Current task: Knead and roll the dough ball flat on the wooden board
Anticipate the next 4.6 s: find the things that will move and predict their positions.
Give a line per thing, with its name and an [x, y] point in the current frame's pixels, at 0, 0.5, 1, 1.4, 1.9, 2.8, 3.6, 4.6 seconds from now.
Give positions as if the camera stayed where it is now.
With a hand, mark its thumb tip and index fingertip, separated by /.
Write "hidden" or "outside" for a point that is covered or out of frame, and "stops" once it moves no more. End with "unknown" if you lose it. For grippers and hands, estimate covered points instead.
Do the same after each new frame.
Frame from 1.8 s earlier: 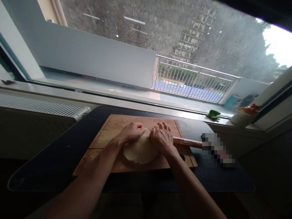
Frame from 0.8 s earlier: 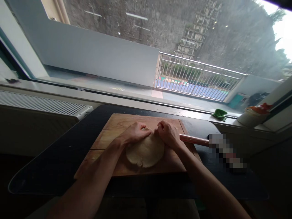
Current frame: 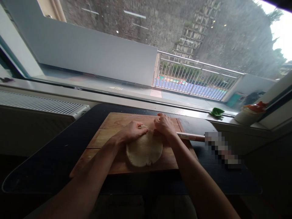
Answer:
wooden rolling pin: [183, 136] [183, 138] [184, 141] [185, 135] [184, 134] [185, 138] [184, 141] [181, 142]
left hand: [149, 130]/[146, 135] [147, 128]/[147, 130] [147, 129]/[147, 130] [147, 129]/[147, 131] [147, 129]/[146, 131] [150, 133]/[152, 132] [146, 126]/[147, 127] [146, 129]/[144, 133]
right hand: [157, 120]/[158, 116] [158, 123]/[159, 117] [159, 128]/[158, 119] [159, 122]/[158, 116] [159, 121]/[158, 115] [166, 127]/[162, 120] [161, 129]/[158, 121] [157, 126]/[156, 129]

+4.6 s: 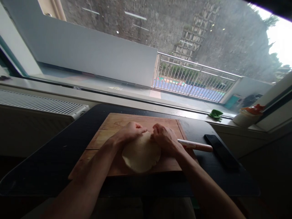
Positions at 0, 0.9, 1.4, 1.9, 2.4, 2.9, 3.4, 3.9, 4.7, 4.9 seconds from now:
wooden rolling pin: [182, 143] [179, 142] [183, 138] [183, 140] [182, 140] [180, 135] [181, 138] [183, 144] [182, 140] [178, 134]
right hand: [158, 126]/[157, 130] [225, 148]/[218, 140] [162, 124]/[159, 123] [158, 129]/[157, 130] [157, 132]/[155, 129] [156, 123]/[155, 123] [156, 128]/[154, 131] [156, 137]/[158, 131] [157, 130]/[158, 134] [157, 121]/[157, 124]

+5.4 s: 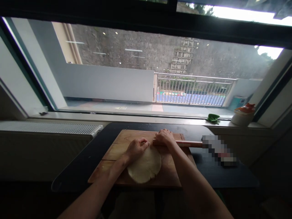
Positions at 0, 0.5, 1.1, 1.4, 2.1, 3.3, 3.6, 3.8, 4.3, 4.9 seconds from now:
wooden rolling pin: [179, 144] [180, 150] [186, 155] [181, 148] [182, 152] [179, 149] [176, 145] [180, 147] [177, 147] [176, 147]
left hand: [148, 144]/[148, 146] [147, 146]/[148, 148] [147, 145]/[147, 147] [145, 143]/[146, 145] [145, 145]/[146, 147] [146, 145]/[146, 148] [147, 149]/[144, 152] [145, 146]/[144, 149] unknown
right hand: [158, 134]/[160, 135] [158, 140]/[159, 144] [159, 147]/[159, 147] [157, 143]/[157, 144] [159, 142]/[160, 147] [156, 143]/[156, 142] [155, 138]/[155, 141] [157, 139]/[158, 146] [154, 135]/[155, 136] [154, 135]/[154, 135]

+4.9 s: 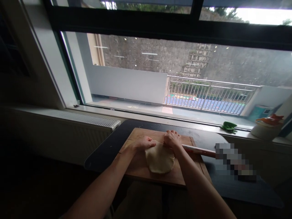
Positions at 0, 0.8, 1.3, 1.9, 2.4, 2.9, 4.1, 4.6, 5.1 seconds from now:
flattened round of pale dough: [160, 158] [159, 157] [160, 157] [157, 158] [156, 159] [158, 159] [157, 159] [154, 150] [156, 151]
wooden rolling pin: [188, 148] [191, 150] [190, 148] [193, 154] [190, 155] [188, 150] [188, 150] [195, 157] [186, 150]
left hand: [156, 145]/[153, 147] [158, 145]/[155, 147] [158, 145]/[156, 146] [154, 143]/[152, 145] [156, 148]/[154, 149] [156, 147]/[154, 148] [155, 146]/[153, 147] [149, 138]/[151, 137] unknown
right hand: [167, 135]/[167, 134] [167, 137]/[166, 137] [168, 131]/[168, 135] [170, 138]/[170, 144] [169, 141]/[167, 139] [169, 135]/[168, 134] [168, 135]/[167, 134] [175, 152]/[175, 150] [171, 141]/[168, 139]

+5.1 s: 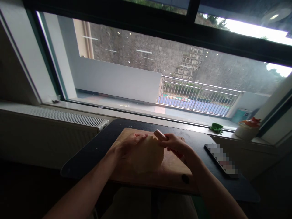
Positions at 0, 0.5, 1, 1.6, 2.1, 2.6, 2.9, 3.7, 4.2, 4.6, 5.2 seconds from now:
flattened round of pale dough: [146, 155] [148, 154] [144, 157] [145, 158] [145, 160] [146, 160] [147, 162] stops
wooden rolling pin: [177, 153] [176, 149] [177, 153] [177, 156] [175, 155] [177, 155] [178, 156] [175, 154] [177, 157] stops
right hand: [162, 144]/[160, 141] [159, 141]/[159, 138] [157, 140]/[157, 140] [154, 142]/[153, 142] [154, 143]/[153, 145] unknown

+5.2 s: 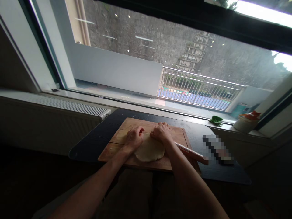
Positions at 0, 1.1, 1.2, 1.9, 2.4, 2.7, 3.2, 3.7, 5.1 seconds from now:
wooden rolling pin: [178, 147] [178, 146] [177, 145] [177, 145] [179, 148] [179, 143] [184, 144] [176, 144] [174, 139]
left hand: [141, 133]/[144, 131] [141, 134]/[144, 131] [142, 133]/[144, 132] [141, 134]/[144, 132] [142, 134]/[145, 132] [149, 132]/[147, 133] [148, 129]/[146, 133] [144, 133]/[144, 133] [142, 132]/[143, 130]
right hand: [155, 129]/[158, 127] [155, 126]/[156, 127] [157, 125]/[158, 125] [157, 125]/[159, 124] [155, 129]/[156, 127] [162, 124]/[161, 125] [165, 127]/[165, 131] [160, 128]/[159, 132] [156, 122]/[157, 124]

